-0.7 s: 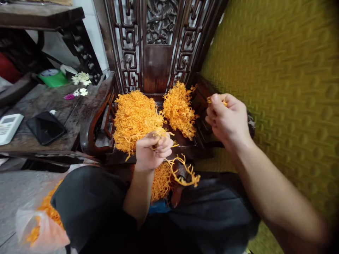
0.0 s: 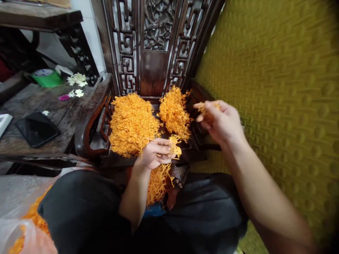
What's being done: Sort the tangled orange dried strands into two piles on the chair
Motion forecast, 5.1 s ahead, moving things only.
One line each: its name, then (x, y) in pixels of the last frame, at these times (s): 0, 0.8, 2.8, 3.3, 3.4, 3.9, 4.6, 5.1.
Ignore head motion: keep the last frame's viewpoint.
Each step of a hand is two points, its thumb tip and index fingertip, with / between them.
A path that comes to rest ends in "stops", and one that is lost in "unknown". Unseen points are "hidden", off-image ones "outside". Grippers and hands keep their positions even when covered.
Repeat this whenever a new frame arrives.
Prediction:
branching orange strand: (169, 152) (167, 145) (146, 149) (179, 188) (196, 224) outside (182, 229) (160, 211)
left hand: (170, 150)/(168, 150) (167, 135)/(163, 140) (152, 127)/(160, 134) (175, 134)/(181, 127) (190, 146)/(196, 133) unknown
right hand: (200, 100)/(205, 109) (183, 123)/(180, 125) (170, 102)/(154, 108) (187, 225)/(174, 217) outside outside (194, 223)/(187, 218) (169, 197)/(170, 195)

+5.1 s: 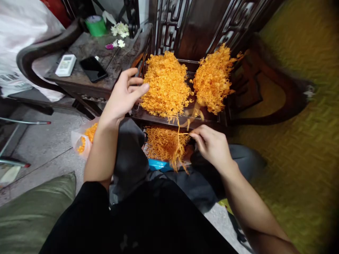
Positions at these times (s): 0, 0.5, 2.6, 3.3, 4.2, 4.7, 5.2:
branching orange strand: (179, 145) (170, 141) hidden hidden hidden hidden hidden
tangled orange strand with florets: hidden hidden hidden (248, 81) (245, 78) (242, 75) (191, 84)
left hand: (151, 86)/(141, 69) (162, 84)/(163, 80) (186, 106)/(189, 107) (217, 97)/(219, 74) (222, 92)/(224, 72) (260, 70)/(249, 72) (190, 73)/(185, 84)
right hand: (191, 135)/(191, 137) (181, 141)/(183, 145) (229, 84)/(230, 84) (264, 77)/(257, 76) unknown

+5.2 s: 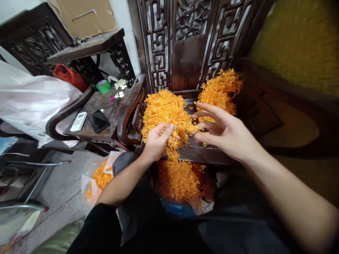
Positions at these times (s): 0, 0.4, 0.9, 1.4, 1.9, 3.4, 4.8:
tangled orange strand with florets: (179, 134) (171, 138) (161, 146) (135, 142) (146, 155) (168, 150) (170, 145)
left hand: (175, 124)/(175, 130) (170, 129)/(170, 138) (167, 131)/(163, 143) (141, 127)/(138, 138) (154, 135)/(148, 145) (168, 132)/(165, 135) (164, 125)/(165, 131)
right hand: (193, 135)/(193, 108) (177, 133)/(172, 116) (188, 134)/(180, 134) (214, 124)/(207, 124) (183, 125)/(176, 113) (168, 139)/(174, 143) (174, 141)/(175, 146)

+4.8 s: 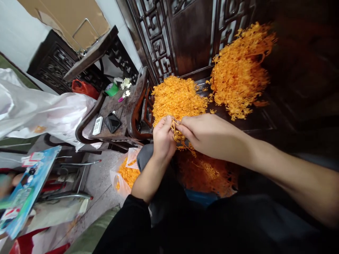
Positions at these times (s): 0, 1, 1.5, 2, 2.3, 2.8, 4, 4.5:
tangled orange strand with florets: (178, 134) (177, 132) (173, 138) (177, 129) (152, 123) (168, 145) (168, 146) (162, 131)
left hand: (168, 114)/(171, 120) (173, 125)/(157, 120) (161, 123)/(152, 117) (165, 123)/(154, 118) (151, 120)/(139, 117) (159, 121)/(148, 116) (138, 117)/(143, 114) (162, 126)/(153, 117)
right hand: (181, 129)/(184, 135) (190, 121)/(194, 124) (201, 108)/(189, 107) (216, 73)/(215, 91) (244, 47)/(251, 69) (173, 131)/(174, 142) (174, 128)/(174, 129) (168, 131)/(168, 126)

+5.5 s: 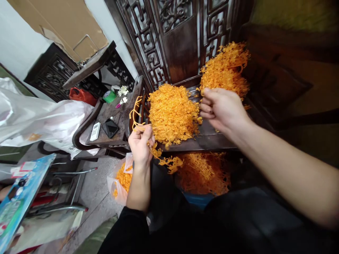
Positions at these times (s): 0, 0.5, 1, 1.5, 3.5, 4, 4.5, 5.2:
tangled orange strand with florets: (154, 145) (162, 134) (161, 136) (169, 135) (133, 136) (123, 131) (133, 137) (147, 140)
left hand: (153, 125)/(152, 127) (160, 127)/(149, 135) (163, 128)/(162, 128) (164, 133)/(163, 135) (137, 127)/(137, 129) (128, 124)/(128, 128) (130, 124)/(133, 125) (135, 124)/(135, 124)
right hand: (195, 93)/(206, 99) (172, 122)/(170, 124) (174, 123)/(180, 128) (174, 121)/(173, 128) (190, 117)/(189, 115) (160, 135)/(170, 141) (163, 107)/(165, 104) (160, 139)/(163, 136)

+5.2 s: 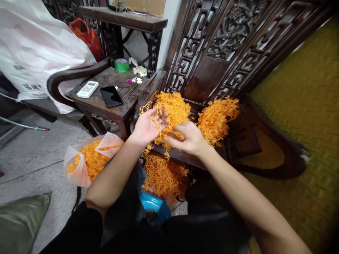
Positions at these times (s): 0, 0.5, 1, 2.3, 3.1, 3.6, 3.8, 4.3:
tangled orange strand with florets: (158, 129) (171, 134) (176, 142) (150, 148) (158, 137) (153, 141) (162, 143) (161, 131)
left hand: (157, 108)/(160, 108) (176, 130)/(169, 141) unknown
right hand: (170, 134)/(170, 133) (189, 129)/(188, 131) (173, 143)/(176, 148) (194, 96)/(192, 110) (175, 129)/(174, 116) (232, 113)/(233, 115) (206, 124)/(202, 120) (176, 116)/(178, 119)

